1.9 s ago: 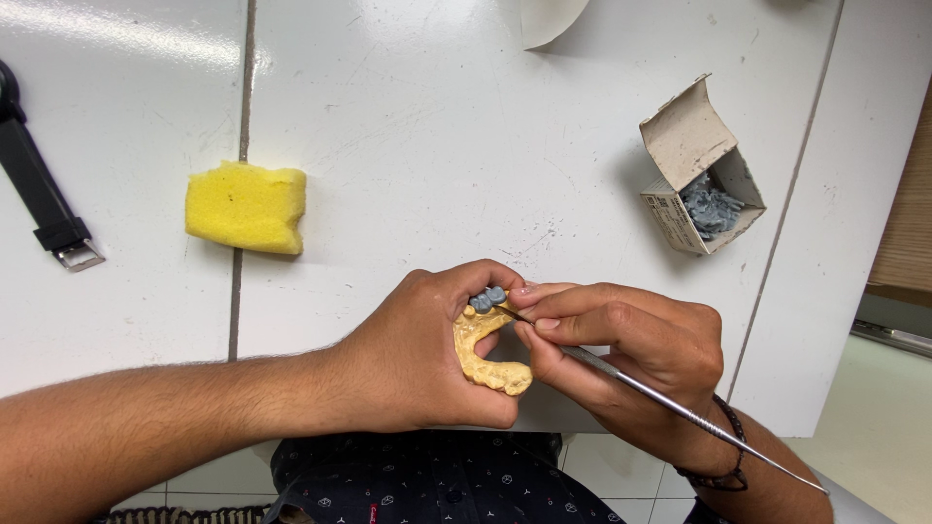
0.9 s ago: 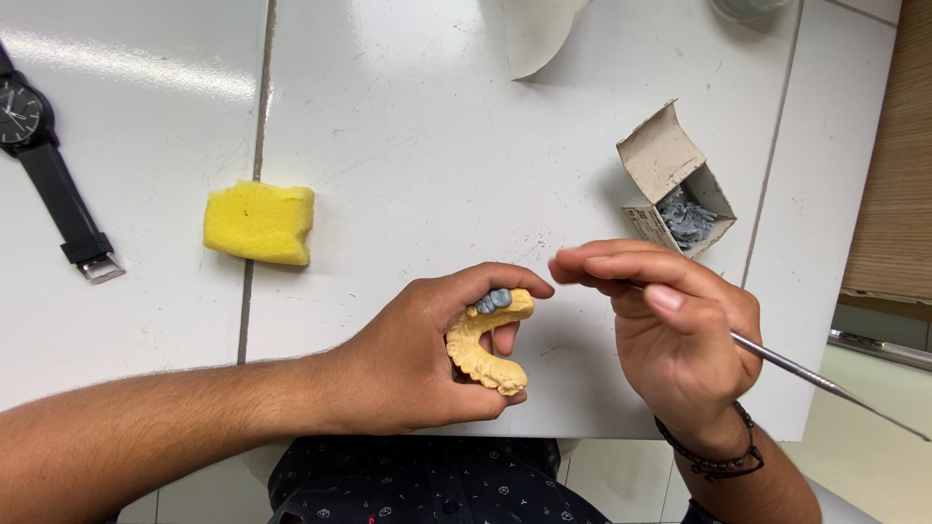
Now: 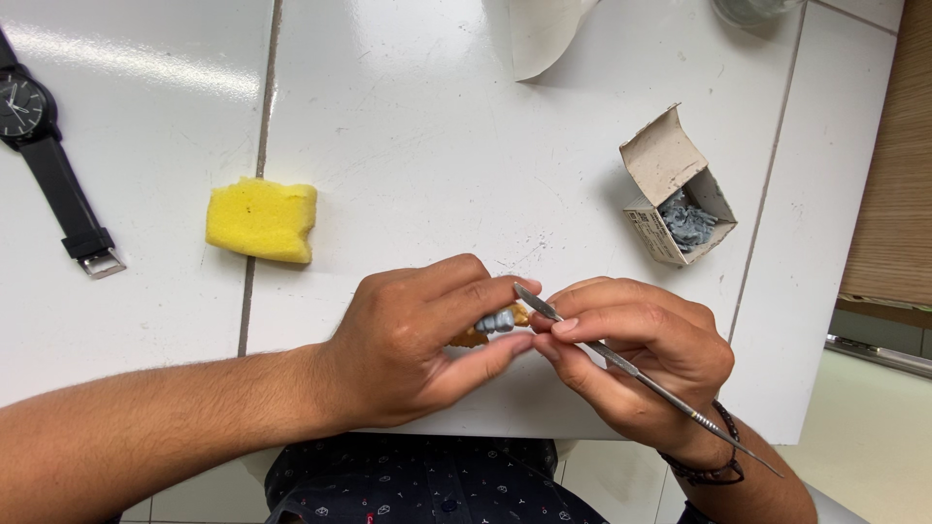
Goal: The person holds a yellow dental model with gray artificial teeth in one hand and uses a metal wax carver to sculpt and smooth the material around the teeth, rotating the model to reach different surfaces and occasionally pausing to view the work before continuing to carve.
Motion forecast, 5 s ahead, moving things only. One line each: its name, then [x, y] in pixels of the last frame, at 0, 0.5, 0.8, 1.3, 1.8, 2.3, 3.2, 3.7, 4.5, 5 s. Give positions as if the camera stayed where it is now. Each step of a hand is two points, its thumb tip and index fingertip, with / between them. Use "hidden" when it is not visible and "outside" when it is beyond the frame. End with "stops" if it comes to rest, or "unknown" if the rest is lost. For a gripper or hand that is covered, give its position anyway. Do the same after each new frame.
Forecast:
yellow dental model with gray teeth: [489, 323] [473, 311] [475, 320] [477, 326] [478, 319] [491, 314] [496, 323] stops
metal wax carver: [648, 381] [670, 363] [663, 369] [669, 354] [674, 356] [668, 383] [656, 393] [654, 386] [661, 385] [667, 384]
left hand: [522, 348]/[528, 294] [520, 353]/[511, 313] [523, 348]/[517, 319] [526, 358]/[518, 324] [521, 343]/[520, 305] [507, 341]/[530, 260] [478, 326]/[521, 248] stops
right hand: [546, 338]/[564, 318] [573, 310]/[580, 291] [553, 332]/[568, 321] [565, 317]/[568, 294] [553, 322]/[565, 308] [545, 325]/[570, 316] [539, 335]/[566, 330] [534, 338]/[557, 334] [544, 330]/[569, 327] [548, 326]/[575, 324]

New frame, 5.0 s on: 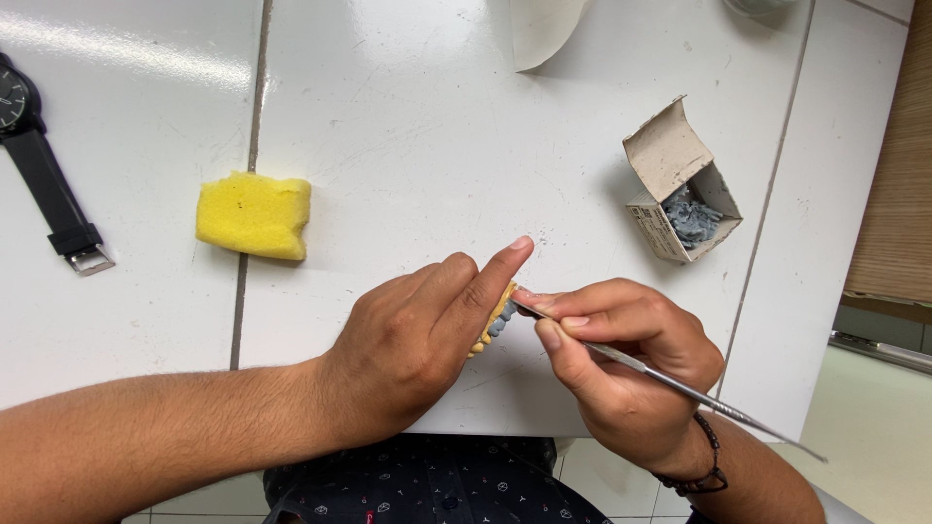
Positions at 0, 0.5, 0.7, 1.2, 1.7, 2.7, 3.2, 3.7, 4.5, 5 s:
yellow dental model with gray teeth: [494, 320] [493, 321] [495, 322] [494, 323] [493, 323] [468, 307] [469, 303] [502, 293] [504, 311] [500, 312]
metal wax carver: [668, 381] [660, 389] [667, 389] [666, 394] [662, 393] [757, 319] [685, 339] [689, 347] [677, 372] [676, 378]
left hand: [476, 316]/[519, 239] [476, 317]/[522, 239] [476, 319]/[523, 244] [473, 319]/[521, 242] [475, 322]/[520, 241] [519, 340]/[527, 302] [525, 339]/[519, 315] [512, 341]/[532, 233] [522, 377]/[524, 260] [518, 369]/[519, 258]
right hand: [549, 323]/[576, 321] [540, 334]/[565, 331] [548, 326]/[574, 327] [546, 329]/[572, 329] [544, 333]/[569, 330] [677, 270]/[612, 253] [601, 294]/[594, 284] [580, 296]/[604, 290] [548, 317]/[580, 320] [552, 312]/[582, 319]

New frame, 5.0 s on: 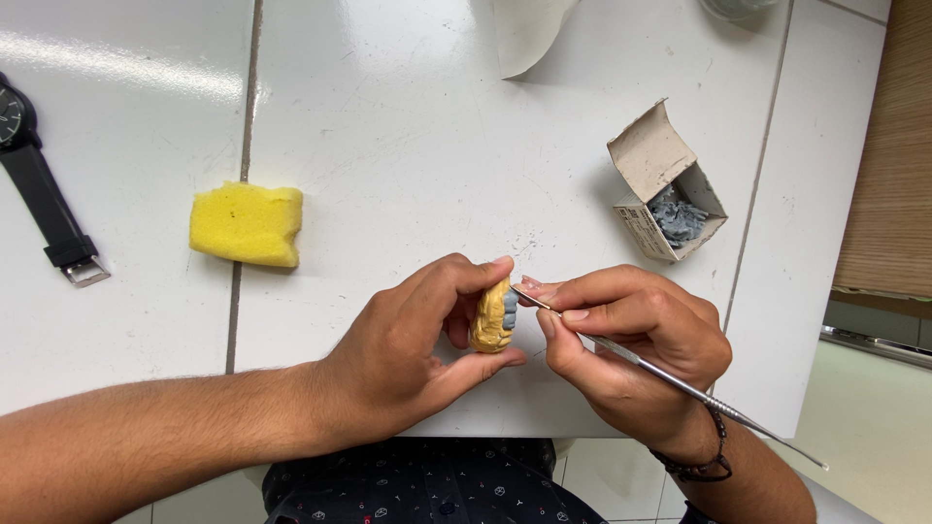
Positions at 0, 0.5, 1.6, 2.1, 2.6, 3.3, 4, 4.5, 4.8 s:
yellow dental model with gray teeth: [494, 316] [491, 317] [483, 314] [487, 323] [484, 321] [479, 324] stops
metal wax carver: [668, 377] [658, 382] [667, 382] [650, 396] [648, 395] [660, 399] stops
left hand: [513, 371]/[511, 262] [510, 374]/[500, 267] [502, 352]/[500, 263] [511, 372]/[491, 277] [508, 368]/[487, 275] [495, 346]/[493, 281] [493, 339]/[493, 280] [490, 340]/[487, 281] [495, 337]/[483, 288]
right hand: [545, 314]/[575, 320] [532, 328]/[564, 331] [534, 327]/[566, 331] [527, 342]/[558, 340] [523, 335]/[557, 335] [530, 346]/[566, 345] stops

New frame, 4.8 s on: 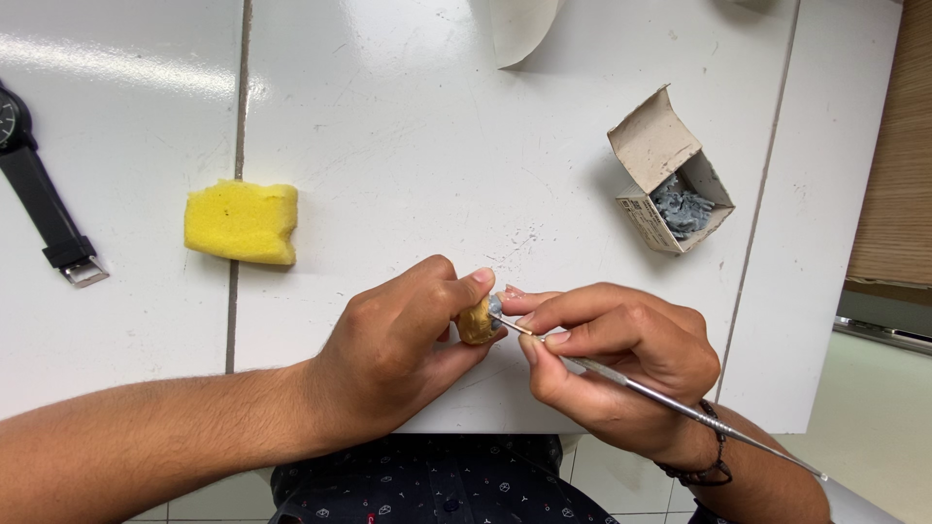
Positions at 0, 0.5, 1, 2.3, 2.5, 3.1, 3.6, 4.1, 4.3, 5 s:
yellow dental model with gray teeth: [478, 320] [483, 323] [477, 324] [482, 322] [483, 323] [477, 324] [475, 325] [492, 300] [494, 301] [484, 311]
metal wax carver: [658, 396] [654, 394] [666, 397] [672, 396] [667, 402] [656, 409] [647, 415] [722, 321] [715, 302] [660, 374]
left hand: [498, 332]/[484, 283] [511, 359]/[487, 282] [490, 333]/[490, 281] [475, 314]/[503, 287] [485, 320]/[501, 287] [480, 326]/[487, 287] [496, 340]/[473, 288] [505, 351]/[523, 248] [508, 356]/[517, 247] [508, 347]/[492, 265]
right hand: [525, 340]/[562, 342] [526, 336]/[560, 333] [529, 343]/[565, 344] [539, 336]/[575, 339] [537, 337]/[572, 339] [530, 353]/[562, 352] [523, 353]/[558, 349] [624, 245]/[658, 246] [606, 243]/[634, 245] [528, 323]/[570, 325]

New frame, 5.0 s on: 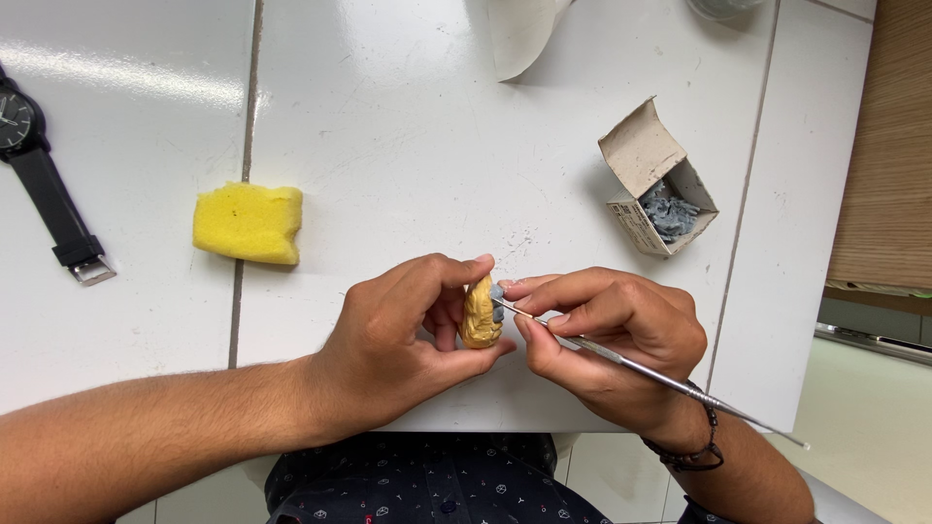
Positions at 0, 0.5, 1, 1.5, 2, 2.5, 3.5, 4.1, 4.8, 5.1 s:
yellow dental model with gray teeth: [481, 313] [480, 320] [474, 318] [474, 322] [474, 322] [476, 324] [475, 330] [468, 313] [475, 329] [480, 344]
metal wax carver: [651, 373] [644, 375] [659, 367] [657, 369] [658, 370] [643, 388] [639, 385] [698, 302] [660, 346] [649, 348]
left hand: [504, 349]/[488, 267] [503, 349]/[487, 274] [491, 342]/[491, 273] [480, 334]/[492, 274] [482, 334]/[494, 271] [502, 353]/[476, 281] [509, 360]/[469, 293] [461, 332]/[516, 282] [514, 370]/[503, 341] [511, 404]/[488, 353]
right hand: [524, 325]/[564, 325] [518, 318]/[560, 322] [524, 324]/[565, 327] [526, 320]/[561, 330] [525, 327]/[564, 338] [515, 334]/[557, 340] [513, 344]/[560, 343] [585, 231]/[614, 238] [552, 322]/[576, 314] [550, 343]/[578, 342]

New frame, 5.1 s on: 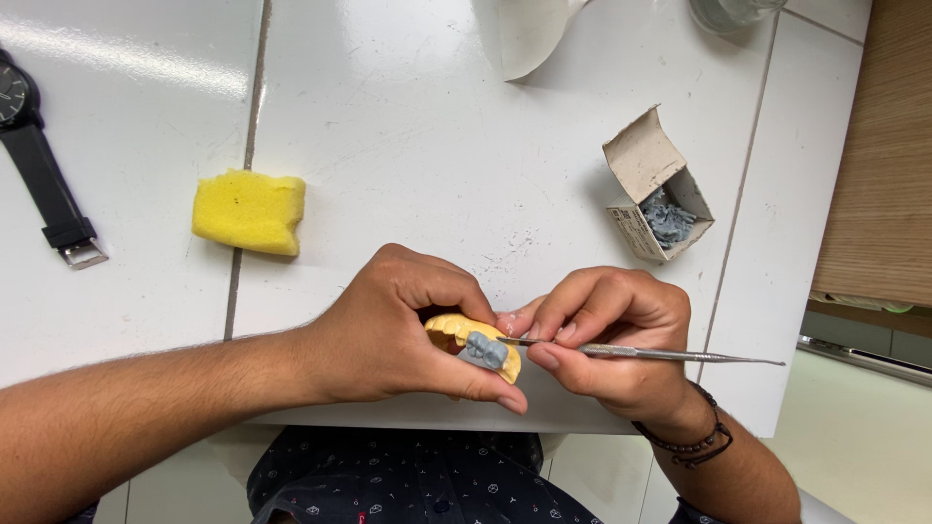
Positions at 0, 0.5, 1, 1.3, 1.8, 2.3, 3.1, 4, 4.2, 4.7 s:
yellow dental model with gray teeth: [475, 344] [476, 353] [475, 351] [473, 353] [474, 354] [463, 297] [472, 304] [480, 341] [479, 343] [468, 293]
metal wax carver: [641, 352] [641, 366] [645, 367] [641, 373] [648, 380] [693, 308] [640, 312] [650, 340] [649, 344] [704, 281]
left hand: [504, 404]/[481, 353] [507, 413]/[488, 363] [506, 411]/[486, 364] [504, 412]/[484, 364] [503, 413]/[486, 366] [498, 327]/[468, 316] [515, 350]/[495, 316] [515, 395]/[499, 355] [514, 397]/[500, 354] [505, 326]/[483, 301]
right hand: [543, 345]/[571, 345] [545, 367]/[578, 362] [546, 364]/[579, 359] [537, 368]/[573, 364] [545, 376]/[578, 372] [582, 268]/[594, 257] [554, 302]/[559, 283] [552, 345]/[575, 339] [550, 354]/[574, 349] [593, 268]/[588, 257]

